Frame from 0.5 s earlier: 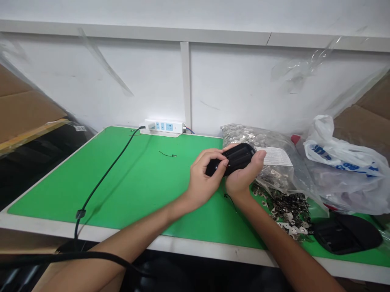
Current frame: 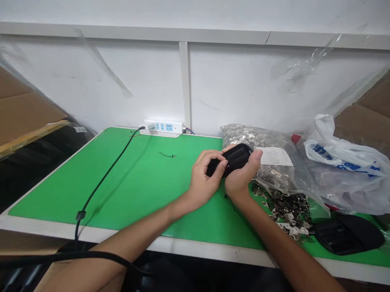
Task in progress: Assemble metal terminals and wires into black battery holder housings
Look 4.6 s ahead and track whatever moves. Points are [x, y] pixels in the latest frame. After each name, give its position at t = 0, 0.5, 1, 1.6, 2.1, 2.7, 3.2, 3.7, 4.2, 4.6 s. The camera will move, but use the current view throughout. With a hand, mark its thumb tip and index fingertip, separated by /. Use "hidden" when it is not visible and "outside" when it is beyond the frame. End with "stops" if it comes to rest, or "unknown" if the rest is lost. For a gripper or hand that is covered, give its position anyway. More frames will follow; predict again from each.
black battery holder housing with wires: [231, 160] [231, 158] [228, 160] [228, 160] [230, 166] [232, 180] [235, 179] [234, 181] [236, 162] [226, 170]
left hand: [226, 162]/[225, 162] [223, 161]/[224, 159] [224, 162]/[224, 162] [224, 161]/[224, 163] [227, 170]/[221, 154] [221, 182]/[230, 167] [221, 181]/[231, 167] [222, 182]/[227, 171] [222, 165]/[220, 156] [203, 138]/[190, 153]
right hand: [259, 149]/[226, 155] [260, 144]/[227, 153] [257, 148]/[225, 155] [255, 149]/[225, 155] [254, 153]/[219, 162] [245, 208]/[230, 174] [248, 198]/[233, 175] [247, 195]/[234, 180] [249, 169]/[240, 168] [234, 175]/[233, 177]

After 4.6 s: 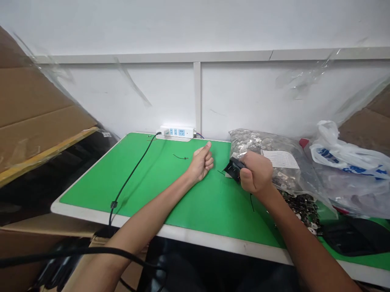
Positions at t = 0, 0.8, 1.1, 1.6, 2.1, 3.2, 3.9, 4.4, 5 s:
black battery holder housing with wires: [235, 169] [230, 167] [223, 172] [211, 139] [209, 141] [216, 147] [216, 150] [215, 148] [216, 143]
left hand: [214, 142]/[202, 155] [223, 148]/[218, 172] [230, 163]/[220, 170] [223, 154]/[215, 143] [213, 152]/[211, 147] [222, 159]/[220, 151] [216, 154]/[219, 151] [216, 153]/[217, 151] [221, 159]/[220, 152]
right hand: [242, 172]/[241, 175] [219, 183]/[237, 176] [215, 185]/[228, 175] [232, 153]/[239, 151] [229, 152]/[232, 141] [220, 160]/[218, 140] [227, 157]/[224, 154] [222, 160]/[219, 162] [224, 160]/[221, 158]

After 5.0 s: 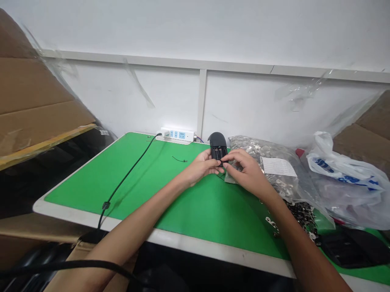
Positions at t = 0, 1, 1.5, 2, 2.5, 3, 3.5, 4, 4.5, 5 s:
black battery holder housing with wires: [218, 147] [219, 159] [218, 159] [214, 163] [213, 164] [210, 164] [212, 158] [225, 172] [242, 182] [226, 161]
left hand: [222, 163]/[221, 156] [226, 159]/[221, 164] [217, 149]/[223, 160] [212, 153]/[221, 159] [211, 152]/[218, 160] [206, 155]/[212, 160] unknown
right hand: [225, 164]/[222, 161] [219, 172]/[217, 171] [219, 173]/[216, 172] [210, 177]/[210, 174] [209, 179]/[208, 175] [207, 181]/[205, 178] [209, 185]/[211, 166] [238, 153]/[229, 152] [251, 155]/[237, 155] [250, 149]/[235, 150]

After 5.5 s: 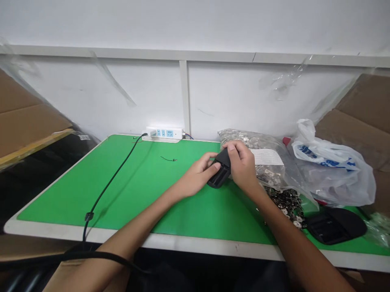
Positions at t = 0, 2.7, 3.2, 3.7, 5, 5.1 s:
black battery holder housing with wires: hidden hidden hidden [220, 159] [221, 178] [221, 176]
left hand: [223, 165]/[223, 161] [214, 175]/[219, 170] [218, 161]/[222, 158] [215, 166]/[210, 141] [218, 173]/[229, 159] [220, 176]/[229, 160]

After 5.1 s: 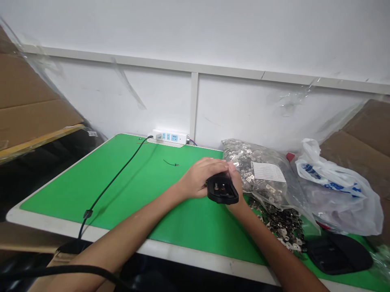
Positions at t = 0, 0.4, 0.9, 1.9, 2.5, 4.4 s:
black battery holder housing with wires: [222, 187] [210, 156] [210, 171] [217, 185] stops
left hand: [221, 187]/[232, 172] [214, 154]/[218, 157] [212, 154]/[216, 172] [218, 176]/[225, 187] stops
right hand: [231, 161]/[214, 172] [230, 153]/[224, 160] [219, 173]/[213, 169] [227, 167]/[220, 180] [224, 168]/[220, 181] [224, 167]/[220, 177]

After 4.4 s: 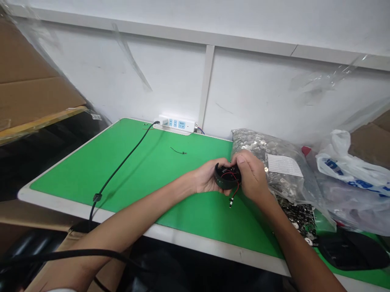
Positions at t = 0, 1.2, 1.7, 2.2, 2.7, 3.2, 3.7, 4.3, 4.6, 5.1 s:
black battery holder housing with wires: [227, 176] [242, 166] [244, 193] [251, 182] [253, 187] [249, 192] [252, 209] [252, 212] [254, 188] [255, 187]
left hand: [232, 168]/[234, 177] [248, 189]/[252, 159] [252, 199]/[233, 180] [255, 203]/[240, 176] [256, 208]/[242, 178] [239, 178]/[241, 182] [241, 189]/[240, 196] [243, 191]/[232, 201] [254, 197]/[239, 183] [253, 207]/[247, 176]
right hand: [240, 156]/[233, 167] [241, 190]/[247, 172] [294, 169]/[252, 188] [280, 154]/[249, 178] [277, 154]/[250, 181] [302, 186]/[250, 186] [300, 190]/[255, 198] [297, 185]/[254, 203] [288, 164]/[255, 185] [289, 163]/[253, 181]

